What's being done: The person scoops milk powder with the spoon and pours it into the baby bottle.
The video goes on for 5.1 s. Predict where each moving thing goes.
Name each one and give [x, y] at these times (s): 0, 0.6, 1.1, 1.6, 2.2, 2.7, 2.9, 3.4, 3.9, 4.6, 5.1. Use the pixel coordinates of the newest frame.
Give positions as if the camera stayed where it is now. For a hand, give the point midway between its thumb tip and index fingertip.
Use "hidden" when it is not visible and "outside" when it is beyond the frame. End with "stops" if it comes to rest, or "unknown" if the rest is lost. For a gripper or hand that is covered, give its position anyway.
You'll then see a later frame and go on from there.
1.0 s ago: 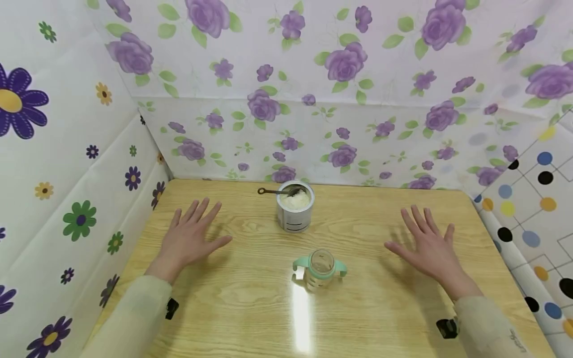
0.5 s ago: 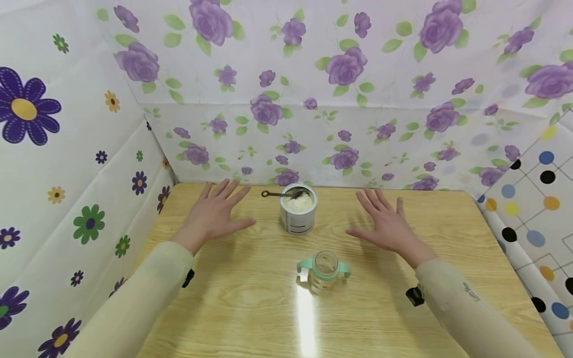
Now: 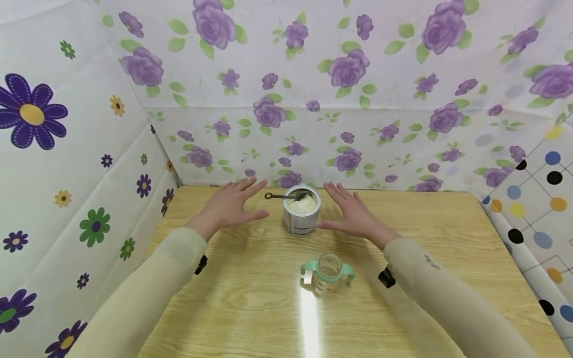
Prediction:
left hand: [264, 196] [270, 195] [272, 193] [273, 185] [276, 179] [276, 178] [276, 178] [280, 177] [280, 180] [281, 186] [276, 187]
right hand: [317, 202] [309, 202] [306, 202] stops

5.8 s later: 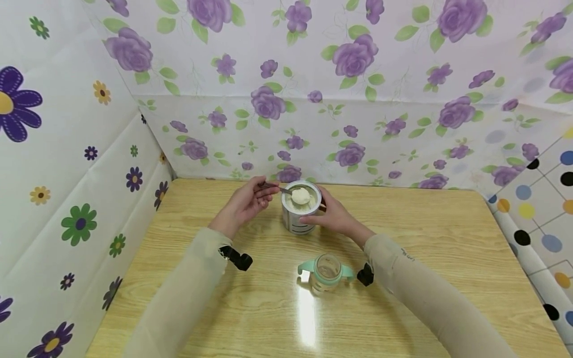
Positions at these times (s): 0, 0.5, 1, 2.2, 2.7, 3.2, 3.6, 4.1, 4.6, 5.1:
dark metal spoon: [286, 191] [286, 190] [286, 191] [289, 192] [288, 191] [287, 187] [286, 186] [285, 193] [291, 203] [307, 235]
left hand: [269, 180] [269, 181] [268, 181] [271, 180] [270, 178] [270, 175] [268, 173] [265, 179] [267, 188] [286, 217]
right hand: [300, 200] [301, 200] [300, 200] [302, 199] [312, 199] [328, 213] [333, 251] [320, 268] [317, 266] [319, 262]

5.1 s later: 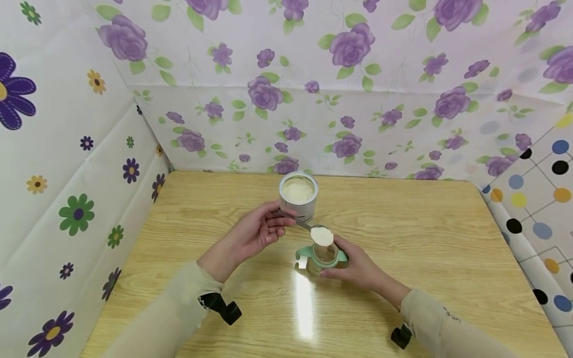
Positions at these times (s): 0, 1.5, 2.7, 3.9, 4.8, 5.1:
dark metal spoon: [304, 225] [311, 240] [311, 242] [312, 236] [292, 201] [282, 182]
left hand: [283, 207] [311, 228] [302, 231] [306, 220] [277, 183] [266, 167]

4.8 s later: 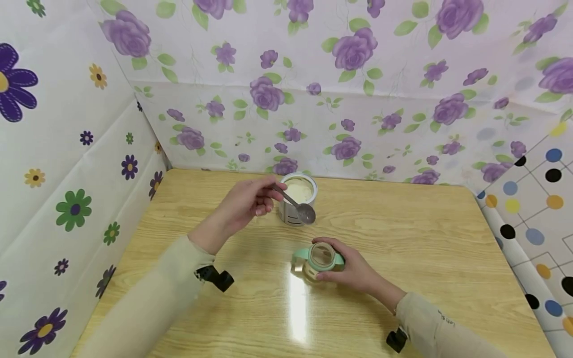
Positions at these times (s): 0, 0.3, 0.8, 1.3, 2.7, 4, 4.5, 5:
dark metal spoon: [293, 202] [282, 183] [280, 183] [282, 183] [281, 180] [292, 192] [285, 193] [284, 188]
left hand: [278, 184] [267, 167] [268, 170] [268, 169] [269, 171] [282, 182] [271, 180] [267, 175]
right hand: [311, 255] [310, 255] [312, 255] [335, 247] [297, 193] stops

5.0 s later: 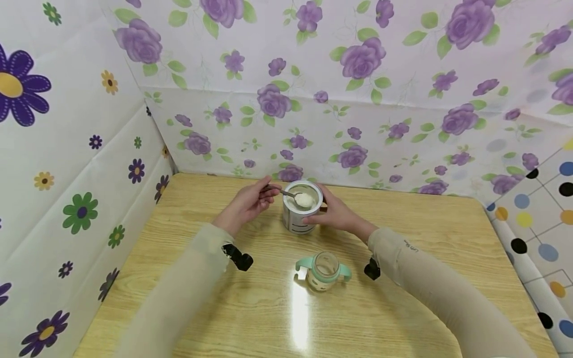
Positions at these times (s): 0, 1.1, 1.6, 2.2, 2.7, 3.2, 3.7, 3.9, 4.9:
right hand: [301, 199] [301, 199] [301, 200] [302, 199] [302, 199] [302, 199] [301, 199] [302, 199] [323, 199]

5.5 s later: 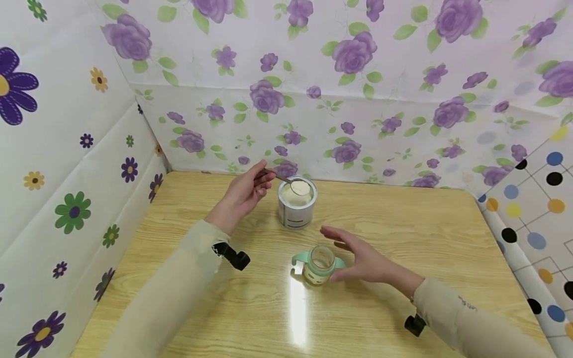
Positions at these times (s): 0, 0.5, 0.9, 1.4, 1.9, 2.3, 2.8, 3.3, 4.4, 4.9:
dark metal spoon: [286, 180] [289, 202] [298, 227] [304, 239] [308, 241] [310, 243] [307, 245] [306, 246] [311, 243] [310, 241]
left hand: [266, 166] [269, 186] [278, 207] [290, 222] [300, 228] [305, 232] [299, 235] [299, 236] [303, 224] [303, 222]
right hand: [322, 248] [312, 259] stops

